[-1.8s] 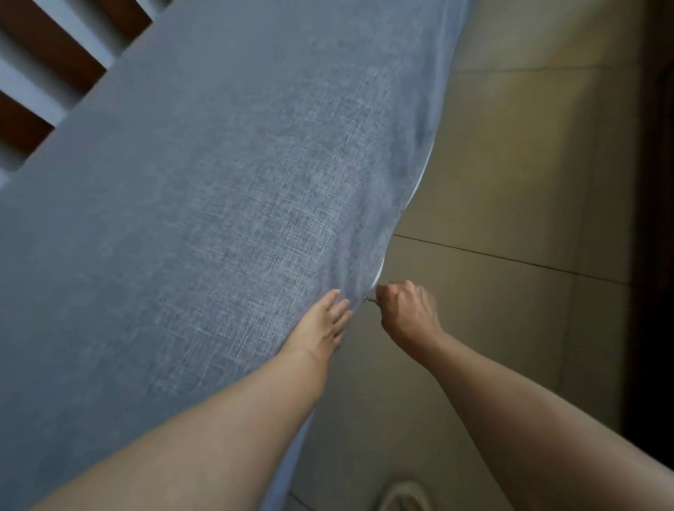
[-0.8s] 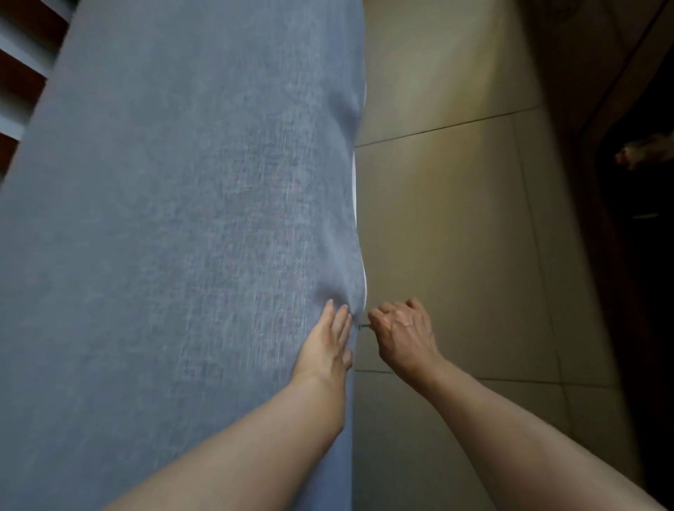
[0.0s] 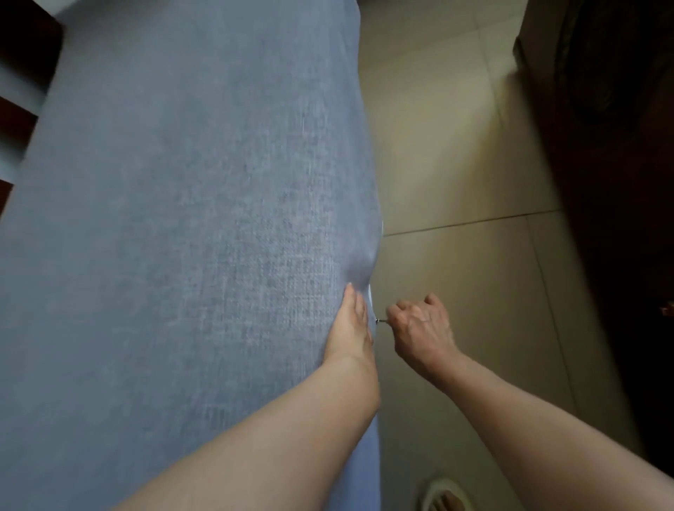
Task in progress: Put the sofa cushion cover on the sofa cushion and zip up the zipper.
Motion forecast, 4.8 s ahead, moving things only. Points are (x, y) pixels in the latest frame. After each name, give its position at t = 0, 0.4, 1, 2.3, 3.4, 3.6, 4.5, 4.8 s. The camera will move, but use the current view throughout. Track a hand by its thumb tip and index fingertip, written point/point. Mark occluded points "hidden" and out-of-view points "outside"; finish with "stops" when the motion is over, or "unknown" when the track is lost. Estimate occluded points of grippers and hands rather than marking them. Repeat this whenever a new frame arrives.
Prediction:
sofa cushion in grey zippered cover: (195, 263) (216, 166) (229, 74) outside outside (121, 6) outside outside
left hand: (370, 365)/(374, 310) (361, 253)/(367, 215) (357, 134)/(362, 109) outside outside outside outside outside
right hand: (403, 320)/(401, 333) (396, 250)/(395, 256) (390, 122)/(385, 142) outside outside outside outside outside

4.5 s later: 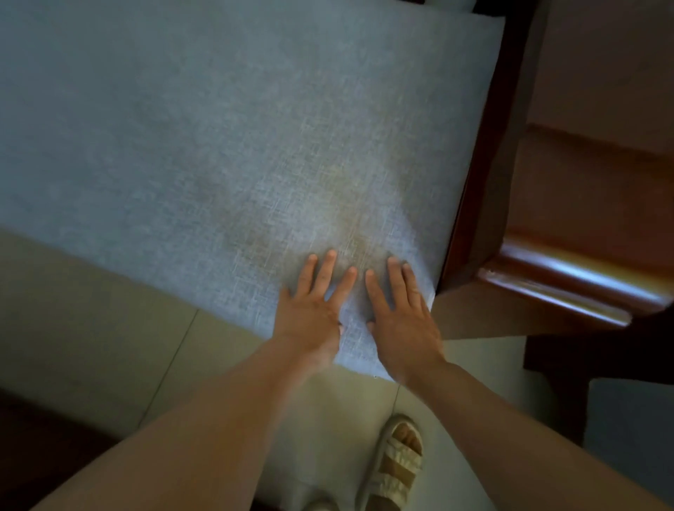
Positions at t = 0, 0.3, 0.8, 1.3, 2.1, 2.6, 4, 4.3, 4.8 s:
sofa cushion in grey zippered cover: (242, 148) (244, 181) (254, 265) (263, 348) (274, 320) (269, 346) (282, 344) (280, 347) (279, 339)
left hand: (343, 315)/(352, 259) (343, 351)/(351, 300) (350, 360)/(349, 325) (357, 366)/(336, 351) (360, 363)/(358, 371) (353, 387)/(355, 397) (373, 379)/(375, 381) (371, 382)/(375, 389) (377, 381)/(378, 388)
right hand: (366, 313)/(376, 262) (376, 383)/(372, 310) (370, 358)/(373, 326) (395, 381)/(402, 371) (370, 378)/(392, 356) (355, 403)/(363, 393) (380, 386)/(385, 390) (385, 382)/(389, 382) (395, 355)/(393, 357)

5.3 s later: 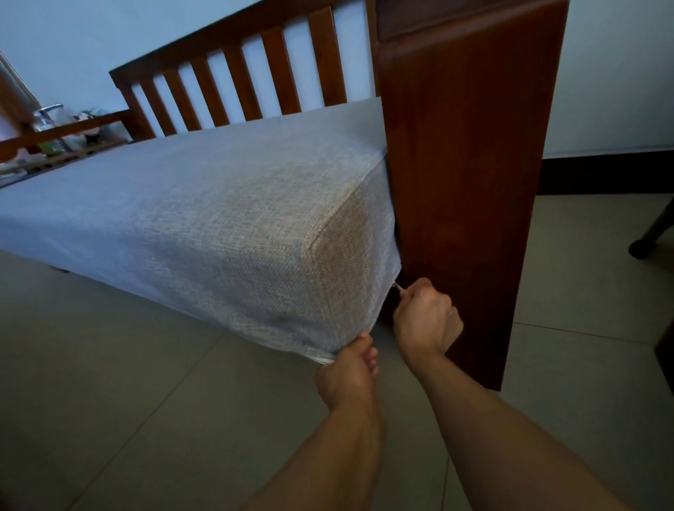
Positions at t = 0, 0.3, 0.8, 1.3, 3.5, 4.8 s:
sofa cushion in grey zippered cover: (216, 211) (216, 211) (187, 211) (142, 218) (219, 168) (161, 130)
left hand: (370, 336)/(372, 343) (369, 335)/(369, 343) (344, 354)/(350, 352) (294, 328)/(303, 330) (248, 303)/(248, 314) (186, 160)/(174, 148)
right hand: (408, 287)/(413, 293) (412, 278)/(417, 284) (388, 358)/(389, 287) (326, 338)/(282, 297) (280, 316)/(282, 315) (221, 157)/(246, 150)

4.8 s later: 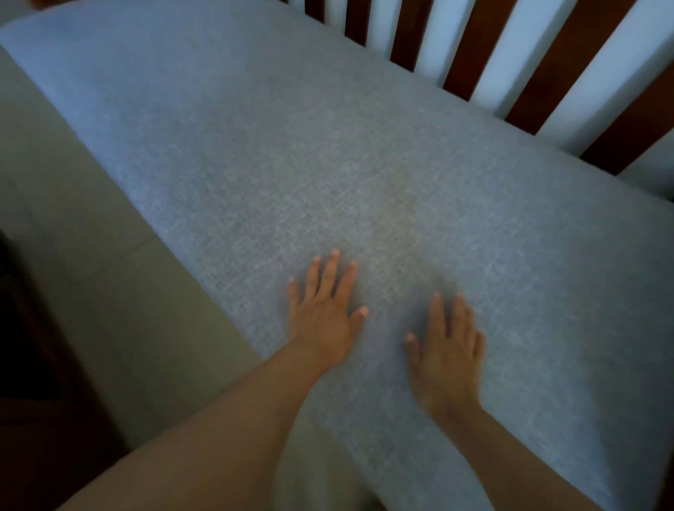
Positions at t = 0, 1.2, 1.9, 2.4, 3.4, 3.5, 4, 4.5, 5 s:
sofa cushion in grey zippered cover: (337, 211) (200, 90) (208, 72) (150, 40) (211, 94) (224, 105) (273, 123) (294, 117) (369, 146)
left hand: (365, 302)/(350, 255) (156, 161)/(143, 135) (139, 94)/(129, 76) (105, 61)/(99, 43) (127, 175)/(154, 134) (137, 186)/(168, 147) (147, 186)/(206, 166) (179, 179)/(237, 148) (302, 235)/(344, 213)
right hand: (411, 329)/(435, 300) (149, 194)/(185, 173) (135, 130)/(154, 121) (103, 56)/(129, 47) (156, 236)/(193, 176) (176, 243)/(206, 189) (198, 241)/(226, 178) (231, 201)/(249, 146) (350, 267)/(397, 297)

